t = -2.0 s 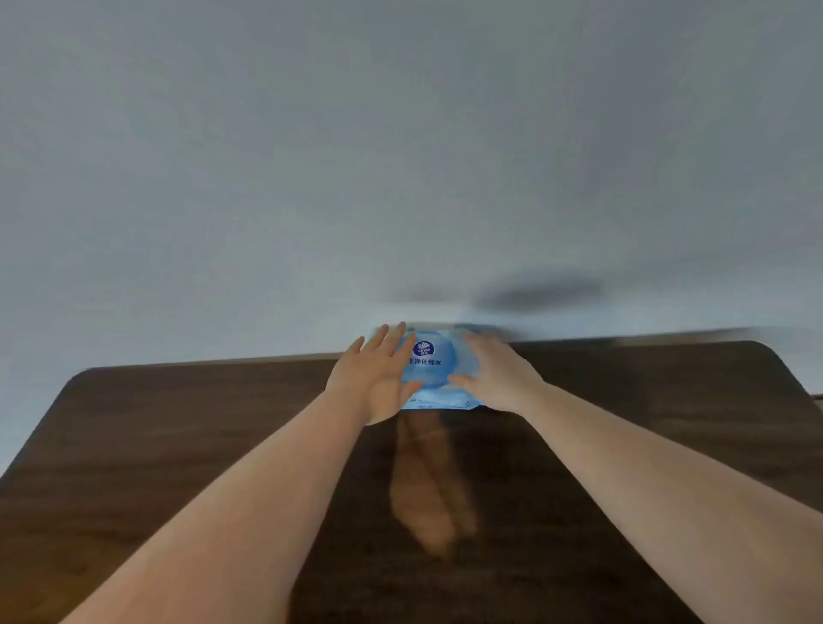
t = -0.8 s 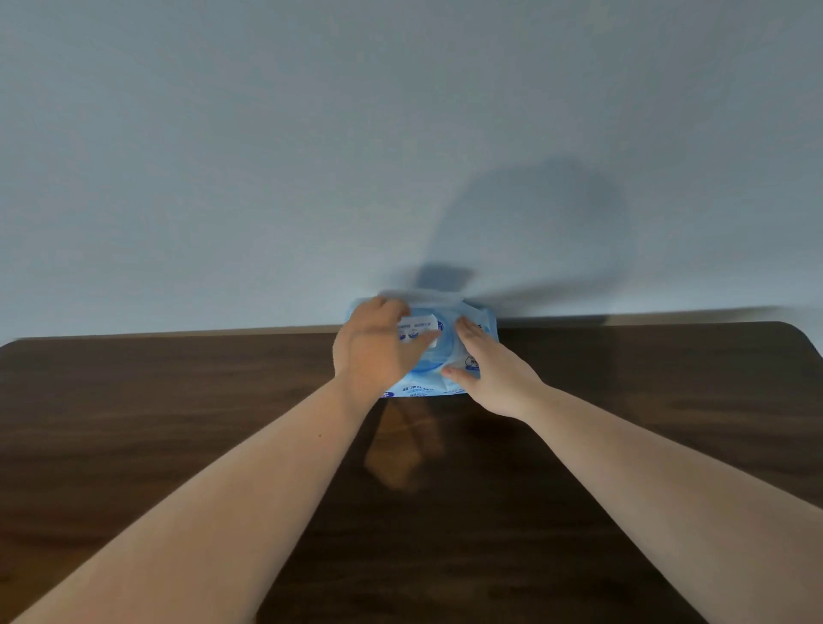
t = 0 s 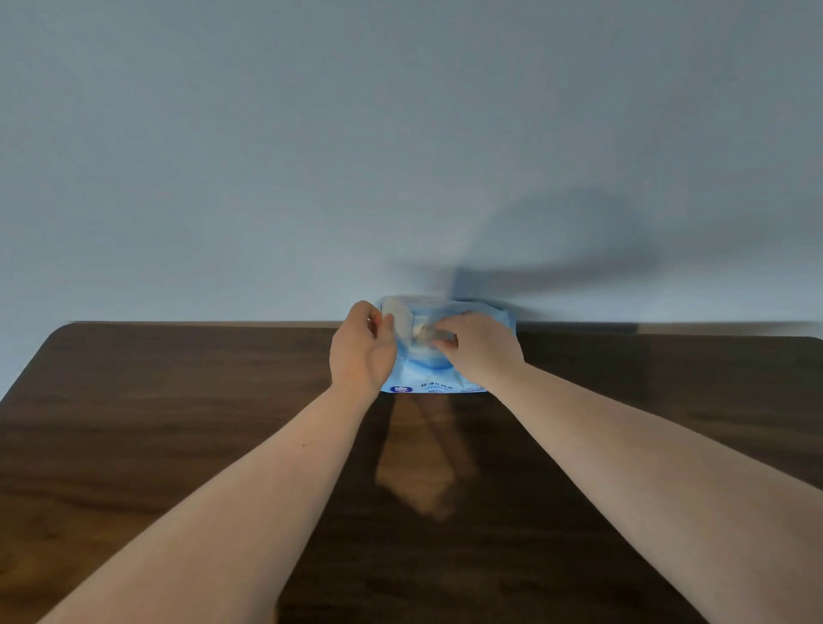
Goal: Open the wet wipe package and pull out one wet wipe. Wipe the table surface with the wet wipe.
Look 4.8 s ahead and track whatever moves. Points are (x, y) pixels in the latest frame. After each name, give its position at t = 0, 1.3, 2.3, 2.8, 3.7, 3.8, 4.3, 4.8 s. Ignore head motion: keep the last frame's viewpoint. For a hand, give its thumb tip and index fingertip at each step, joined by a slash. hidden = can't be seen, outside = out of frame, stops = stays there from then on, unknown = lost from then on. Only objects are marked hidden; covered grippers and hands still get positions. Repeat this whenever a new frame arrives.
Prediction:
white wet wipe: (420, 333) (420, 355) (299, 435) (243, 471) (69, 456) (91, 456) (362, 464) (712, 516)
left hand: (385, 313)/(379, 328) (399, 336)/(391, 346) (278, 430)/(285, 417) (154, 514)/(114, 479) (74, 587)/(36, 534) (89, 579)/(38, 535) (273, 552)/(239, 478) (586, 554)/(566, 465)
right hand: (437, 330)/(430, 325) (428, 355)/(431, 338) (314, 398)/(336, 368) (206, 471)/(240, 422) (11, 488)/(50, 423) (36, 486)/(72, 421) (322, 469)/(357, 413) (666, 494)/(715, 462)

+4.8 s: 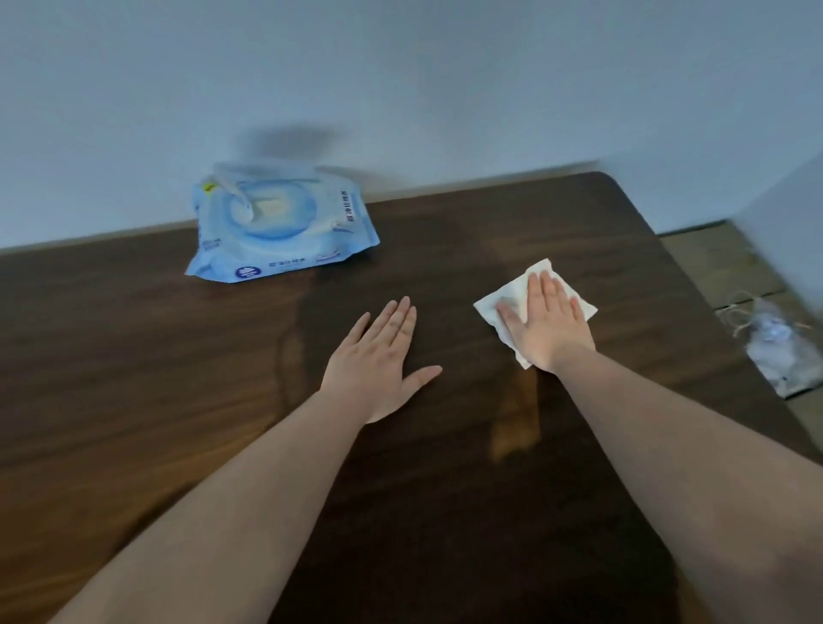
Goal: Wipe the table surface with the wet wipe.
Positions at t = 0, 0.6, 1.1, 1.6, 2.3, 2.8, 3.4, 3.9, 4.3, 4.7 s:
white wet wipe: (535, 311) (596, 292) (240, 349) outside (39, 412) (444, 324) (661, 341) (492, 381) (127, 475) outside
left hand: (441, 359)/(416, 299) (477, 353)/(453, 293) (144, 456)/(83, 392) outside outside (308, 422)/(267, 355) (430, 381)/(399, 316) (307, 445)/(256, 377) outside outside
right hand: (500, 303)/(533, 273) (562, 279)/(599, 263) (194, 359)/(221, 306) outside outside/(7, 369) (411, 321)/(440, 280) (628, 323)/(668, 310) (456, 378)/(484, 332) (63, 509)/(100, 423) outside

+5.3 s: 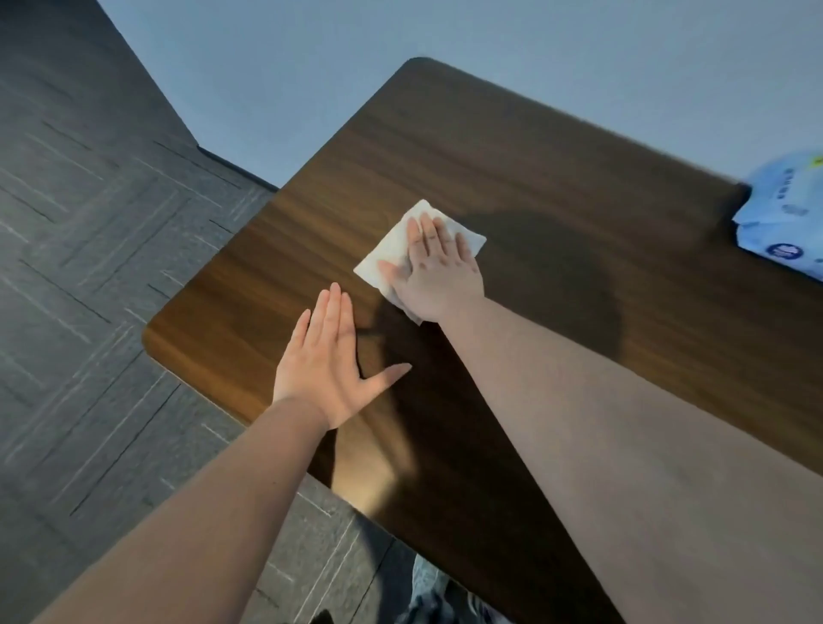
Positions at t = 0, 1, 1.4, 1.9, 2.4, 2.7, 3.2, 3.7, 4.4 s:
white wet wipe: (420, 259) outside outside (815, 425) (457, 280) (364, 240) (368, 285) (597, 430) outside
left hand: (408, 359)/(345, 289) outside outside (710, 477)/(669, 377) (424, 408)/(370, 318) (407, 411)/(373, 317) (393, 431)/(341, 334) (516, 484)/(477, 367) outside
right hand: (387, 257)/(414, 216) outside outside (776, 403)/(820, 370) (423, 279)/(453, 238) (326, 242)/(356, 199) (333, 291)/(358, 242) (559, 426)/(597, 370) outside

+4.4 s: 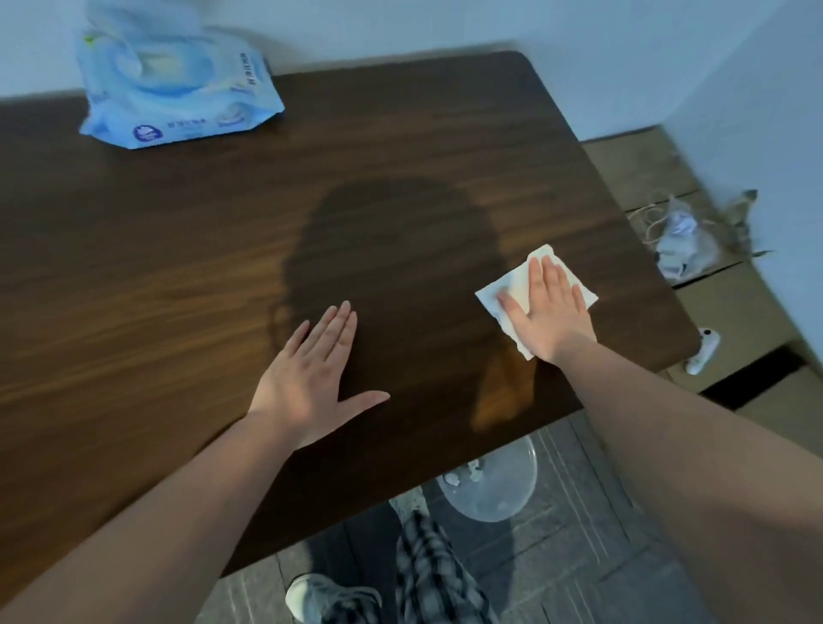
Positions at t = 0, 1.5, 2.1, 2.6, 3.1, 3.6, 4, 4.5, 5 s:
white wet wipe: (536, 300) outside outside (262, 364) (527, 294) (588, 285) (452, 349) outside outside
left hand: (389, 385)/(353, 303) outside outside (114, 485)/(19, 424) (376, 367)/(322, 289) (417, 361)/(375, 289) (326, 359)/(281, 292) outside outside
right hand: (501, 294)/(532, 259) outside outside (216, 381)/(236, 315) (498, 288)/(524, 252) (559, 276)/(587, 246) (418, 361)/(435, 301) outside outside

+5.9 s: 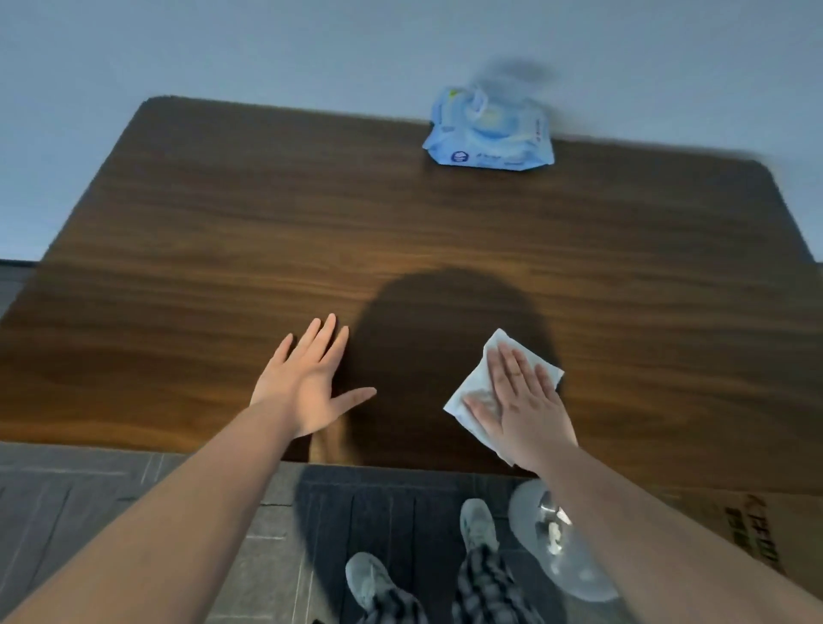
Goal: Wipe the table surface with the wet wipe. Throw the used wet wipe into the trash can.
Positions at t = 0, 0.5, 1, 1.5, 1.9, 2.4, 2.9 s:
white wet wipe: (504, 394) (777, 441) (808, 441) (684, 432) (712, 494) (725, 577) (682, 547)
left hand: (376, 382)/(349, 319) (599, 391)/(579, 324) (606, 389)/(584, 320) (611, 404)/(600, 337) (727, 449)/(723, 385) outside outside
right hand: (473, 394)/(499, 344) (742, 419)/(779, 397) (769, 413)/(812, 403) (653, 423)/(672, 391) (690, 524)/(701, 470) (739, 594)/(724, 583) (676, 556)/(685, 575)

